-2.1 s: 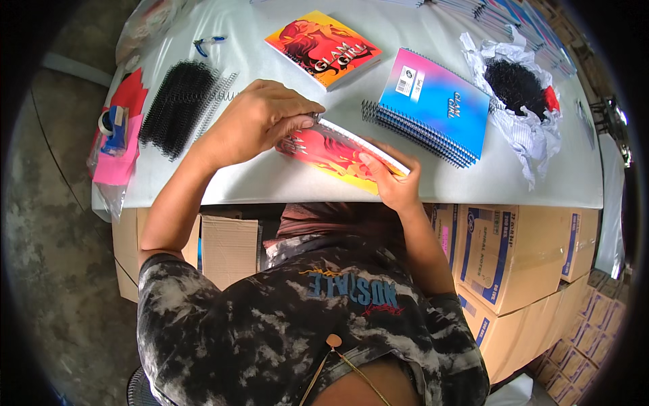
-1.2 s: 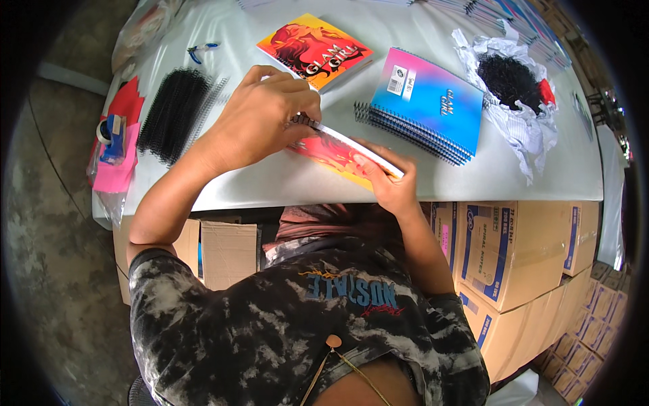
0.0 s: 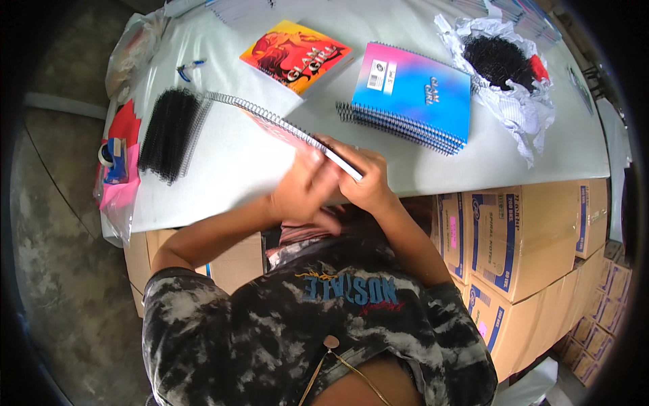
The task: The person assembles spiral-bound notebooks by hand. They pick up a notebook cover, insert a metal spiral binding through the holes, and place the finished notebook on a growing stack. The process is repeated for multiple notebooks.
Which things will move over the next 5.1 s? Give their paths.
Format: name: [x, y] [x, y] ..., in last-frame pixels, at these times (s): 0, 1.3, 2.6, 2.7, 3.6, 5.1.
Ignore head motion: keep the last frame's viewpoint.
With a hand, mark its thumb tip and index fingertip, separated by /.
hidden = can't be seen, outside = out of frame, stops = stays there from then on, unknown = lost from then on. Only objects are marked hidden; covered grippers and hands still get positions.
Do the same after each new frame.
Glam Girl notebook: [302, 140] [290, 189] [418, 85] stops
Glam Girl notebook: [295, 55] [295, 55] [295, 55] [295, 55] [289, 142] [332, 136]
black spiral coil: [262, 114] [305, 146] [431, 54] [432, 53] [422, 49] [422, 49]
left hand: [339, 224]/[328, 151] [262, 154]/[266, 141] [353, 72]/[349, 96] [352, 69]/[350, 90] [180, 155]/[205, 133] [221, 123]/[236, 123]
right hand: [329, 162]/[321, 136] [279, 157]/[286, 143] [463, 125]/[470, 118] [463, 125]/[470, 120] [326, 187]/[312, 179] [363, 150]/[358, 130]

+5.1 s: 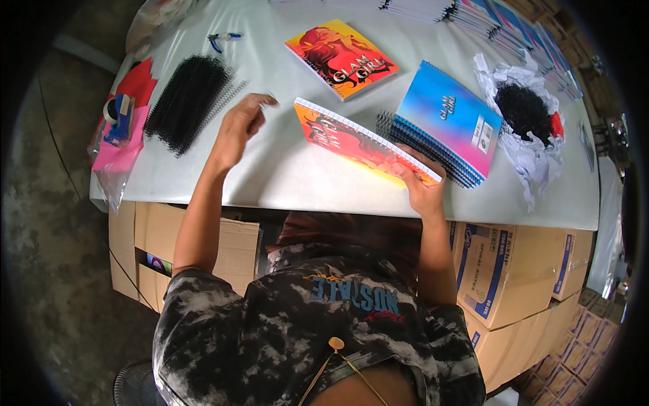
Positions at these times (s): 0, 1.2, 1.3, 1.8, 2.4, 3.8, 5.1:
Glam Girl notebook: [360, 145] [359, 150] [359, 152] [336, 172] [337, 182] [350, 161] [330, 186]
black spiral coil: [259, 108] [292, 103] [293, 112] [257, 110] [280, 131] [339, 141] [361, 142]
left hand: [255, 105]/[269, 109] [295, 113]/[299, 93] [295, 116]/[299, 91] [318, 183]/[293, 118] [318, 181]/[274, 102] [386, 167]/[359, 88] [297, 132]/[303, 123]
right hand: [395, 167]/[395, 148] [392, 171]/[387, 152] [393, 171]/[386, 151] [371, 190]/[366, 169] [357, 195]/[356, 173] [361, 173]/[360, 151] [326, 138]/[328, 126]

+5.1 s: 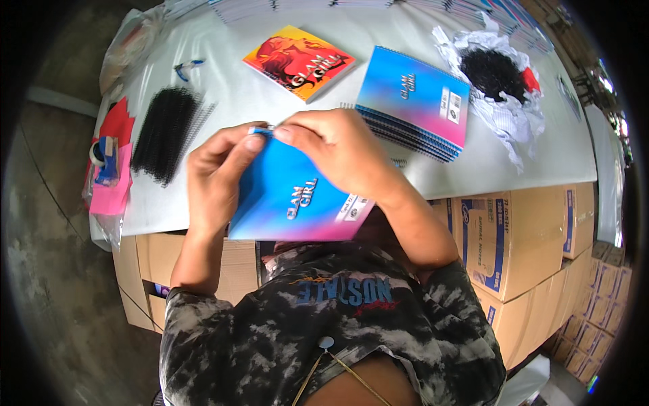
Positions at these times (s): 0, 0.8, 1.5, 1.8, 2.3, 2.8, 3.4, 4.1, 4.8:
Glam Girl notebook: [299, 188] [411, 43] [421, 98] stops
Glam Girl notebook: [299, 62] [299, 62] [308, 56] [292, 91] [281, 142] [314, 142] [311, 132] [312, 131] [318, 138]
black spiral coil: [319, 139] [412, 91] [414, 130] stops
black spiral coil: hidden hidden hidden hidden hidden hidden [196, 153] [218, 139] [244, 110]
left hand: [254, 144]/[259, 134] [338, 60]/[321, 40] [334, 80]/[320, 59] [273, 129]/[271, 111] [191, 141]/[215, 124] [277, 147]/[273, 130] [198, 126]/[198, 121] [234, 99]/[238, 132] [249, 117]/[253, 100]
right hand: [279, 143]/[283, 132] [474, 108]/[489, 97] [460, 149]/[487, 145] [383, 171]/[415, 142] [320, 219]/[301, 195] [343, 152]/[342, 137] [350, 136]/[344, 116] [355, 137]/[346, 120] [360, 152]/[352, 135]

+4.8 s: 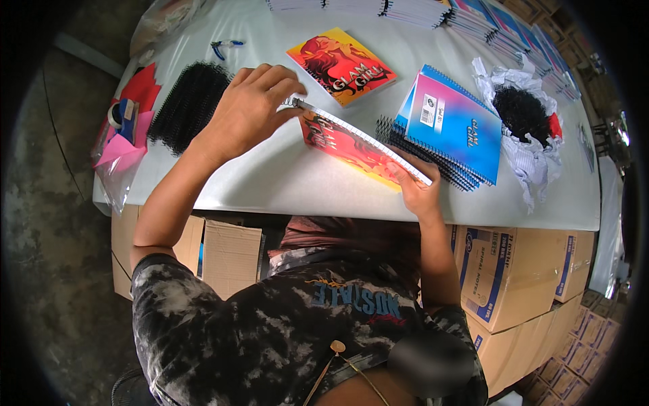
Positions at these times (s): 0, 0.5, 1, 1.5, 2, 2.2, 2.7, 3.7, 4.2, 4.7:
Glam Girl notebook: [357, 145] [353, 160] [349, 184] [343, 184] [343, 183] [348, 173] [345, 194] [310, 190] [319, 190] [468, 80]
black spiral coil: [286, 101] [287, 111] [265, 130] [274, 130] [295, 140] [310, 132] [321, 165] [335, 149] [354, 157] [476, 34]
left hand: [290, 109]/[297, 93] [303, 126]/[295, 82] [312, 202]/[289, 129] [336, 189]/[291, 116] [323, 210]/[300, 128] [342, 234]/[346, 176] [326, 184]/[305, 121] [275, 135]/[278, 127] [301, 134]/[306, 117] [416, 76]/[397, 46]
right hand: [390, 167]/[387, 149] [390, 177]/[379, 157] [366, 192]/[364, 172] [361, 196]/[357, 177] [359, 195]/[358, 174] [360, 191]/[360, 169] [349, 189]/[346, 165] [306, 141]/[310, 144] [317, 150]/[331, 140] [528, 188]/[520, 165]

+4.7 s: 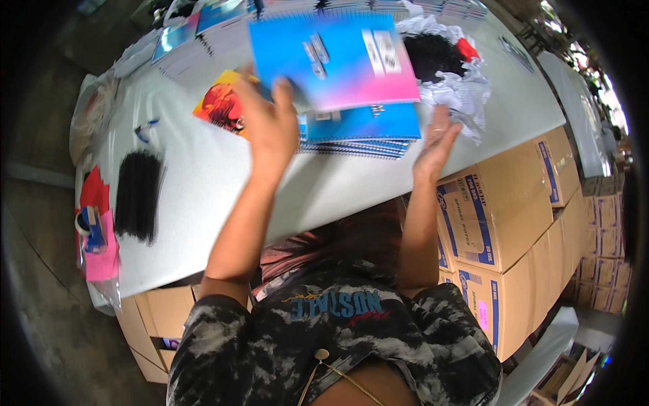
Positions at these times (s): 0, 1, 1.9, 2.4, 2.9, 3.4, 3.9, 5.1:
Glam Girl notebook: [333, 61] [351, 97] [346, 101] stops
Glam Girl notebook: [223, 105] [223, 105] [252, 179] [272, 167] [272, 171] [272, 168] [275, 165] [270, 174]
black spiral coil: [322, 14] [354, 66] stops
black spiral coil: hidden hidden hidden hidden hidden [139, 197] [188, 185] [188, 175]
left hand: [285, 86]/[258, 69] [271, 108]/[284, 121] [160, 229]/[165, 171] [245, 184]/[238, 166] [167, 187]/[160, 186] [138, 182]/[138, 183] [189, 166]/[201, 186] [201, 177]/[197, 160]
right hand: [458, 124]/[444, 107] [398, 126]/[407, 116] [294, 191]/[285, 174] [297, 174]/[295, 160] [301, 167]/[293, 149] [302, 169]/[292, 149] [304, 165]/[293, 148] [303, 174]/[291, 161]

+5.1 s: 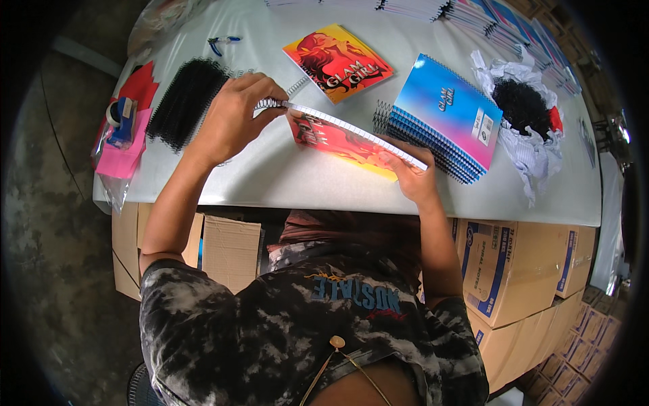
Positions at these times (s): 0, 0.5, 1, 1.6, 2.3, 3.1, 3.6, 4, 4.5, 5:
Glam Girl notebook: [350, 140] [343, 154] [324, 176] [330, 175] [345, 162] [334, 161] [322, 142] [312, 108] [323, 189] [332, 188]
black spiral coil: [266, 104] [241, 111] [248, 136] [267, 128] [296, 127] [314, 135] [316, 130] [304, 82] [333, 142] [362, 154]
left hand: [280, 112]/[282, 92] [309, 182]/[285, 121] [273, 164]/[267, 120] [303, 156]/[251, 108] [339, 224]/[345, 174] [345, 196]/[297, 112] [350, 230]/[352, 162] [375, 227]/[355, 142] [310, 142]/[315, 133] [314, 147]/[319, 137]
right hand: [384, 156]/[378, 138] [374, 168]/[366, 146] [346, 187]/[338, 166] [348, 185]/[342, 164] [361, 178]/[354, 155] [337, 178]/[336, 153] [340, 174]/[341, 148] [328, 209]/[344, 141] [323, 146]/[327, 135] [329, 151]/[337, 142]

